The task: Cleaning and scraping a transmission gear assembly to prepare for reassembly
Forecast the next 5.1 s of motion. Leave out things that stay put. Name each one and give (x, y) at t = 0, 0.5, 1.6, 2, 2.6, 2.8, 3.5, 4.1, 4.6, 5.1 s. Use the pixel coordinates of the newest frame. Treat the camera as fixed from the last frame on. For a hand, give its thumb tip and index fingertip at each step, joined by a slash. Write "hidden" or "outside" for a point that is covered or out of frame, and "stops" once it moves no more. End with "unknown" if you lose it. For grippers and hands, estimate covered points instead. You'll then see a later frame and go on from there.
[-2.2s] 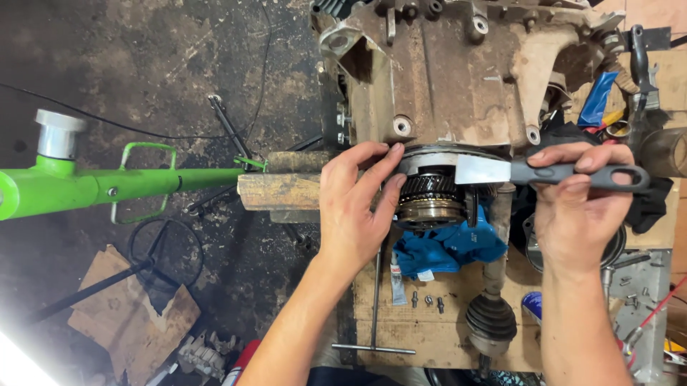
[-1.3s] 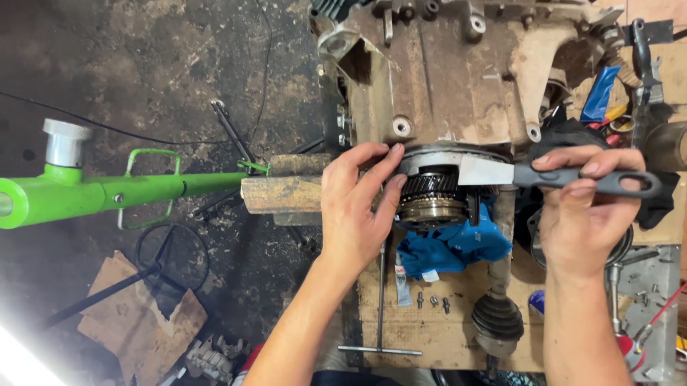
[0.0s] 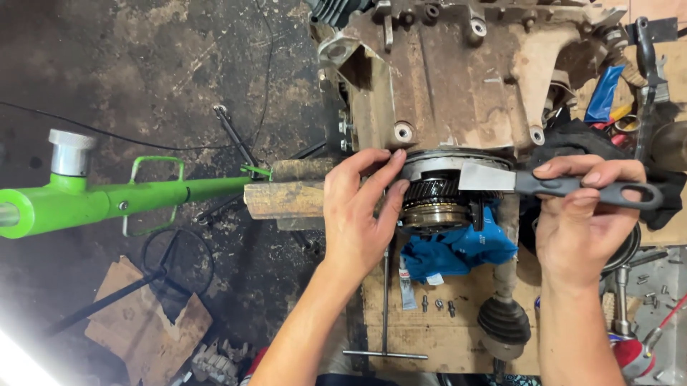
metal scraper with black handle: (560, 187) (560, 187) (555, 190) (543, 187) (594, 216) (600, 201) (524, 204) (532, 201) (528, 193) (557, 209)
right hand: (582, 193)/(593, 180) (576, 190)/(592, 180) (570, 192)/(586, 184) (565, 191)/(580, 183) (592, 222)/(634, 208) (603, 205)/(616, 192) (503, 200)/(514, 189) (501, 199)/(507, 190) (496, 193)/(508, 180) (529, 197)/(546, 191)

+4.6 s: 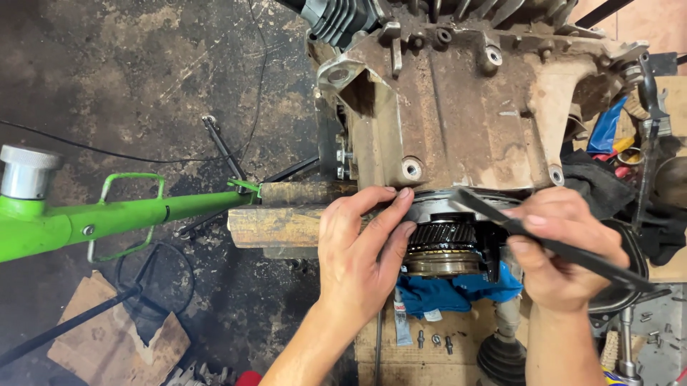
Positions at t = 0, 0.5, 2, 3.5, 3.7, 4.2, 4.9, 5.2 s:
metal scraper with black handle: (547, 242) (580, 261) (586, 216) (587, 220) (597, 224) (584, 227) (597, 226) (596, 228)
right hand: (510, 238)/(525, 226) (547, 245)/(567, 239) (592, 212)/(572, 204) (563, 226)/(578, 212) (572, 227)/(586, 215) (566, 230)/(582, 217) stops

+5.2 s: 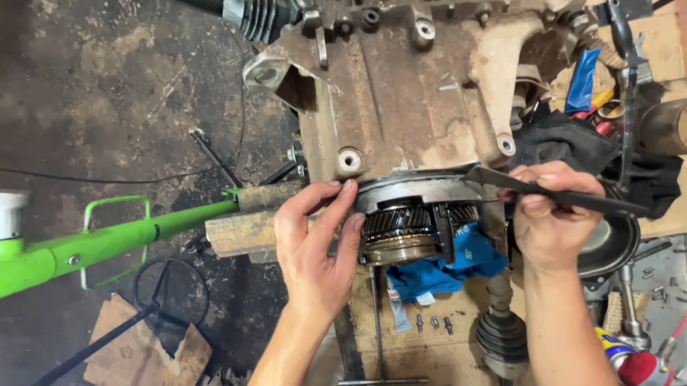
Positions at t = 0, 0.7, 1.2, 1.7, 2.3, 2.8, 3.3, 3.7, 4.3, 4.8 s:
metal scraper with black handle: (556, 195) (538, 188) (550, 187) (535, 191) (557, 174) (539, 172) (531, 162) (545, 165) (542, 169) (520, 162)
left hand: (354, 215)/(350, 187) (354, 216)/(349, 187) (355, 215)/(350, 186) (355, 215)/(349, 187) (354, 216)/(350, 187) (355, 215)/(350, 186) (355, 214)/(352, 185) (357, 214)/(351, 185) (355, 212)/(351, 185) (387, 213)/(378, 179)
right hand: (526, 204)/(543, 190) (507, 196)/(522, 183) (512, 192)/(529, 179) (499, 194)/(514, 183) (549, 182)/(546, 168) (520, 170)/(519, 161) (509, 164)/(503, 157) (516, 166)/(522, 161) (512, 166)/(515, 163) (490, 162)/(490, 156)

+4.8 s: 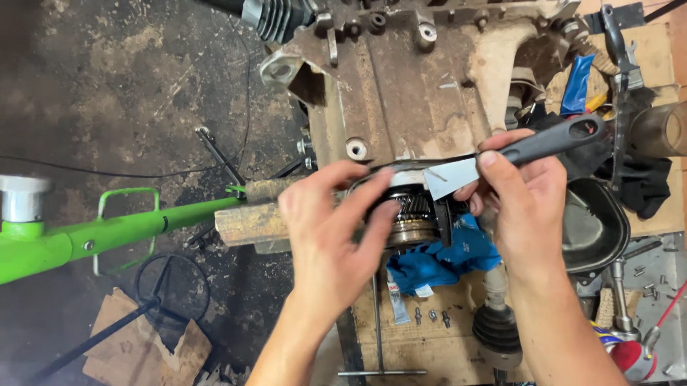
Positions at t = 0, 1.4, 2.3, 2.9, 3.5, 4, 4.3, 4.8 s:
metal scraper with black handle: (513, 155) (540, 169) (577, 195) (536, 164) (552, 189) (550, 193) (547, 190) (531, 122)
left hand: (389, 199)/(382, 167) (508, 253)/(466, 182) (500, 290)/(489, 267) (472, 201)/(459, 176) (450, 182)/(443, 174) (429, 195)/(436, 185) (410, 199)/(418, 190) (407, 213)/(417, 204)
right hand: (485, 155)/(486, 150) (549, 163)/(526, 160) (592, 197)/(567, 188) (540, 161)/(511, 157) (539, 195)/(509, 174) (523, 198)/(491, 180) (499, 187)/(475, 168) (498, 139)/(471, 149)

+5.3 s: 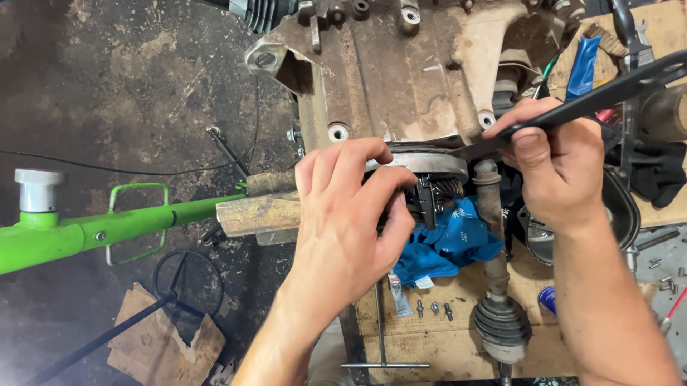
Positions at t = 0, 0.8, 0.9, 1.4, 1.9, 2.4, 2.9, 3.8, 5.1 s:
metal scraper with black handle: (564, 114) (545, 222) (541, 225) (555, 239) (521, 249) (558, 231) (536, 153) (524, 148) (538, 156)
left hand: (398, 197)/(407, 184) (427, 313)/(411, 310) (421, 314)/(412, 314) (419, 317)/(424, 320) (418, 326)/(424, 324) (421, 333)/(424, 328) (410, 313)/(410, 304) (417, 263)/(353, 178) (417, 268)/(358, 179)
right hand: (522, 135)/(491, 132) (512, 212)/(523, 202) (506, 210)/(517, 204) (525, 218)/(541, 214) (484, 217)/(492, 211) (534, 212)/(552, 206) (525, 145)/(510, 154) (492, 152)/(496, 152) (498, 156)/(508, 158)

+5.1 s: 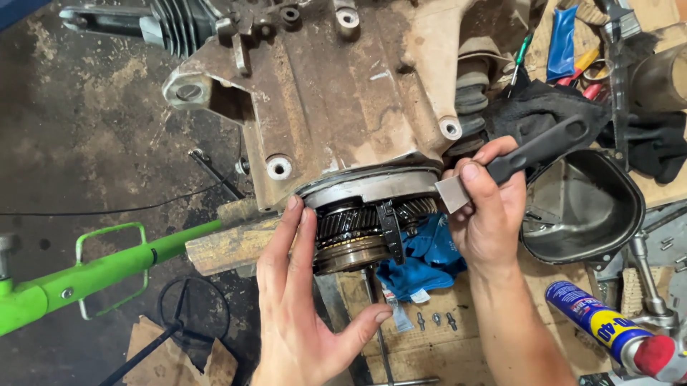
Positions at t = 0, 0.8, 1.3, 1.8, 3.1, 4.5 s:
metal scraper with black handle: (512, 162) (516, 160) (512, 165) (512, 172) (532, 181) (511, 149)
left hand: (387, 311)/(307, 216) (387, 312)/(305, 216) (388, 310)/(303, 216) (387, 311)/(303, 216) (387, 310)/(302, 218) (372, 315)/(292, 227)
right hand: (467, 167)/(480, 166) (462, 166)/(479, 165) (462, 170)/(481, 170) (467, 168)/(486, 170) (478, 179)/(499, 178) (444, 163)/(443, 161)

